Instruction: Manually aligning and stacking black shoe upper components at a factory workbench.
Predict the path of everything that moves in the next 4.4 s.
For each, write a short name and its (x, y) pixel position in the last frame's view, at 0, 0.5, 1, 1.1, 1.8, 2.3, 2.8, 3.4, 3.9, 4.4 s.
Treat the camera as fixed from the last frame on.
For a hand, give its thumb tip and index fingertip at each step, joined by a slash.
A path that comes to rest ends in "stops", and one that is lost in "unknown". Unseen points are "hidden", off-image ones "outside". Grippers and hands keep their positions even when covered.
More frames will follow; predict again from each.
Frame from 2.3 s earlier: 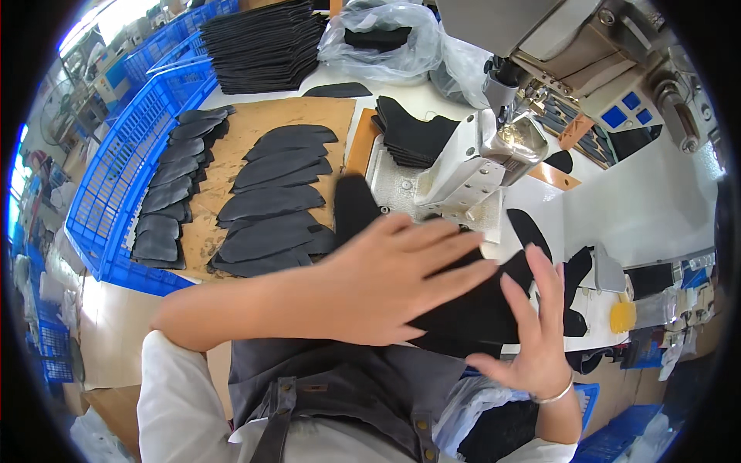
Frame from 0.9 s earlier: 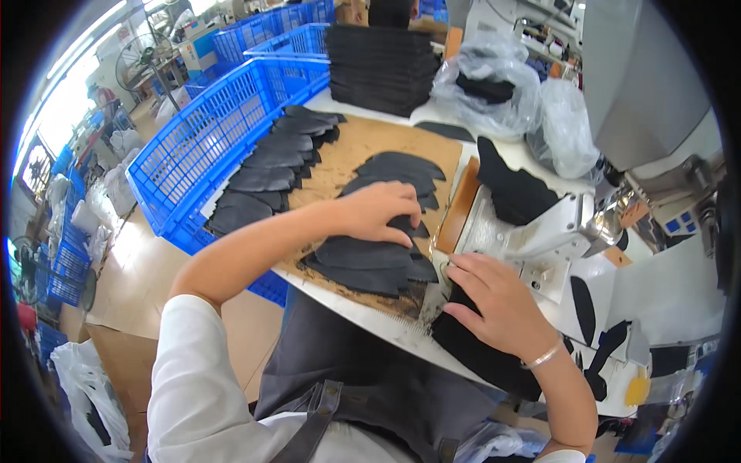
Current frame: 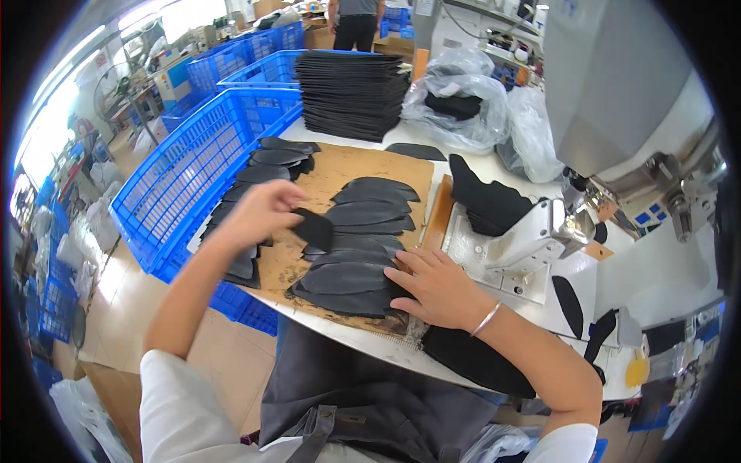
small curved black reinforcement piece: (313, 228) (274, 206) (513, 329) (513, 342) (505, 354) (497, 356) (497, 357) (487, 353) (487, 357) (508, 364)
left hand: (298, 223)/(302, 201) (260, 197)/(274, 185) (470, 319)/(475, 308) (481, 340)/(475, 333) (484, 367)/(469, 343) (477, 368)/(462, 347) (478, 366)/(464, 343) (463, 357)/(449, 337) (443, 358)/(457, 336) (447, 399)/(493, 351)
right hand: (393, 301)/(393, 272) (383, 254)/(385, 209) (506, 359)/(512, 345) (512, 369)/(515, 359) (498, 381)/(510, 364) (496, 382)/(512, 363) (491, 382)/(511, 358) (488, 384)/(513, 353) (489, 382)/(513, 352) (520, 371)/(525, 376)

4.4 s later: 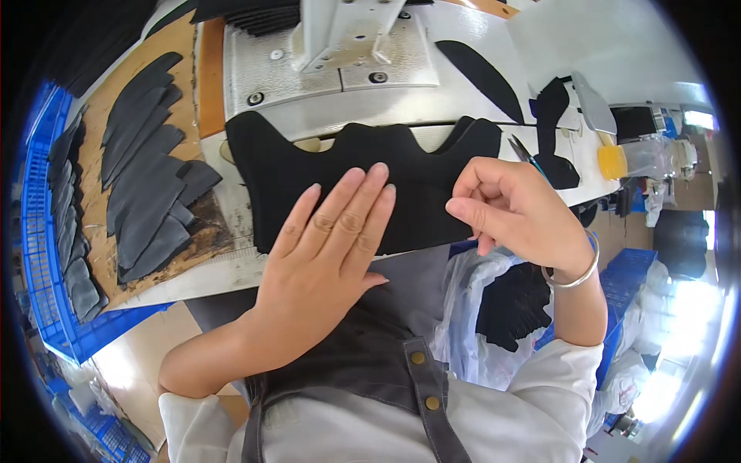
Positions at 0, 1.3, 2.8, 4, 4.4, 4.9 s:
black shoe upper panel: (370, 168) (370, 168) outside outside stops
left hand: (363, 283)/(384, 193) (364, 289)/(410, 235) outside (159, 83)/(157, 74) (187, 92)/(164, 86) (181, 91)/(166, 91)
right hand: (447, 210)/(461, 212) (456, 224)/(471, 207) (495, 55)/(478, 27) (493, 1)/outside (431, 68)/(410, 43) (204, 107)/(195, 90)

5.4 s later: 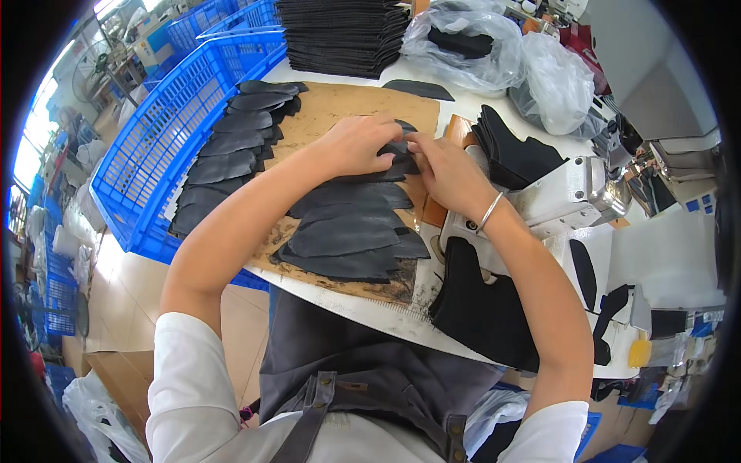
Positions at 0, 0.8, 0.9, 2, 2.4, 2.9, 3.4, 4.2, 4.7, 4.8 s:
small curved black reinforcement piece: (376, 162) (387, 164) (388, 163) (390, 150) (354, 149) (206, 129) (250, 245) (540, 346) (514, 353) (502, 368)
left hand: (389, 158)/(391, 141) (395, 155)/(383, 144) (396, 157)/(383, 144) (401, 166)/(394, 147) (356, 126)/(345, 128) (184, 113)/(189, 121) (221, 206)/(210, 201) (500, 364)/(502, 327) (492, 364)/(475, 330) (487, 377)/(469, 345)
right hand: (422, 162)/(412, 140) (423, 173)/(416, 165) (422, 173)/(416, 166) (414, 177)/(417, 169) (401, 174)/(418, 167) (406, 168)/(417, 167) (420, 152)/(421, 132) (512, 360)/(519, 337) (503, 372)/(516, 353) (501, 377)/(514, 358)

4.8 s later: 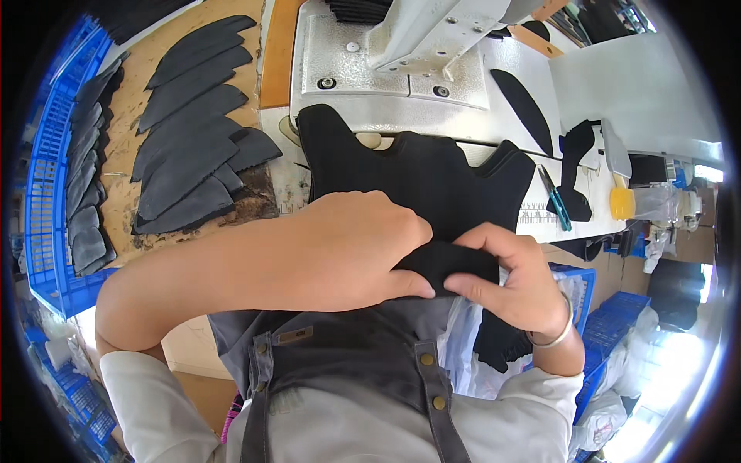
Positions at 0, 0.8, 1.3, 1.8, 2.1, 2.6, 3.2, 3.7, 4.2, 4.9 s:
black shoe upper panel: (423, 189) (423, 189) (423, 189) (423, 189) (423, 189) (423, 189) (423, 189) (423, 189) (423, 189) (434, 178)
small curved black reinforcement piece: (446, 266) (448, 195) (450, 199) (433, 205) (433, 203) (432, 205) (455, 206) (453, 211) (451, 204) hidden
left hand: (426, 286)/(384, 247) (422, 214)/(361, 174) (421, 216)/(362, 174) (395, 224)/(352, 199) (385, 214)/(347, 199) (374, 228)/(352, 201) (409, 268)/(430, 193) (397, 273)/(445, 220) (389, 262)/(441, 214) (415, 277)/(471, 184)
right hand: (451, 276)/(460, 245) (451, 226)/(464, 197) (452, 229)/(465, 199) (441, 234)/(461, 192) (442, 231)/(468, 191) (442, 234)/(467, 192) (480, 196)/(495, 207) (481, 211)/(495, 211) (477, 207)/(497, 206) (470, 204)/(514, 159)

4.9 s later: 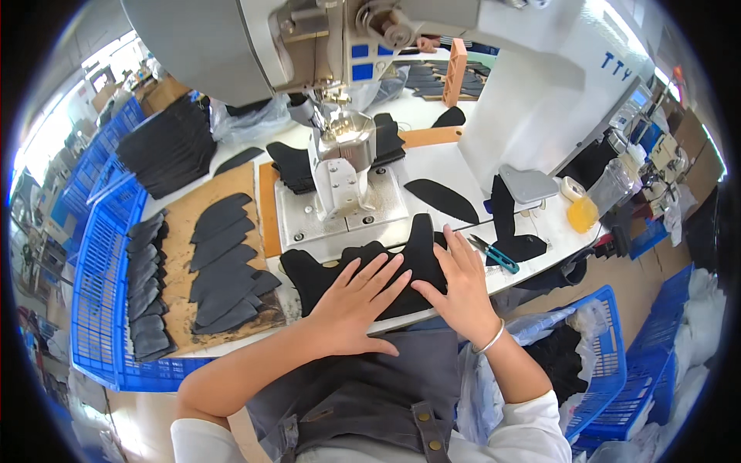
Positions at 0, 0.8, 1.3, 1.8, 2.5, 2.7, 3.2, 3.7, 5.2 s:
black shoe upper panel: (370, 278) (232, 159) (352, 140) (300, 157) (300, 157) (300, 157) (300, 157) (300, 157) hidden
small curved black reinforcement piece: (222, 211) (222, 211) (222, 211) (222, 211) (213, 212) (223, 215) (147, 235) (124, 271) (384, 300)
left hand: (392, 350)/(406, 273) (195, 214)/(204, 164) (306, 109)/(319, 117) (268, 164)/(259, 160) (234, 203)/(229, 196) (241, 204)/(238, 197) (155, 213)/(151, 207) (142, 270)/(143, 232) (374, 317)/(350, 298)
right hand: (417, 287)/(438, 242) (427, 280)/(433, 251) (432, 279)/(432, 258) (446, 272)/(441, 258) (361, 267)/(343, 252) (262, 251)/(250, 229) (242, 231)/(235, 214) (213, 251)/(192, 228) (398, 317)/(408, 296)

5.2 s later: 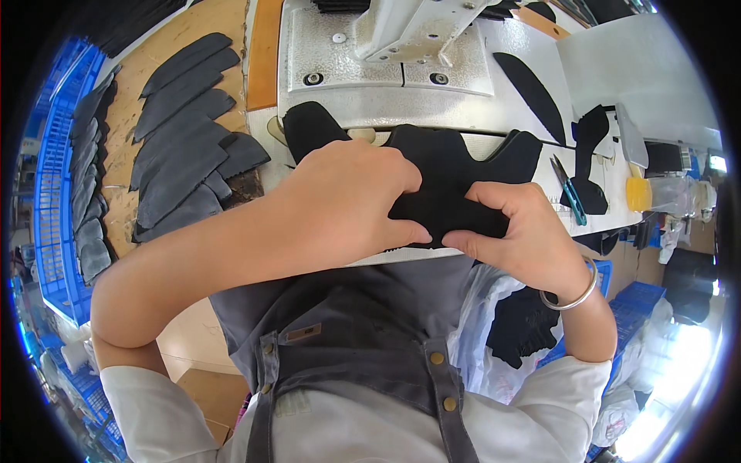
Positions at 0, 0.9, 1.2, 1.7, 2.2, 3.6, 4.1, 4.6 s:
black shoe upper panel: (428, 171) (428, 171) (428, 171) (428, 171) (428, 171) outside outside outside
small curved black reinforcement piece: (446, 216) (421, 214) (417, 219) (460, 213) (458, 216) hidden hidden hidden
left hand: (420, 236)/(386, 195) (381, 218)/(348, 206) (374, 225)/(346, 210) (398, 280)/(436, 210) (407, 280)/(439, 225) outside outside (222, 50)/(214, 47)
right hand: (454, 243)/(469, 212) (445, 245)/(480, 213) (443, 247)/(475, 216) (481, 216)/(501, 221) (490, 230)/(504, 230) (532, 200)/(552, 169) (519, 190)/(534, 165) (537, 187)/(538, 166)

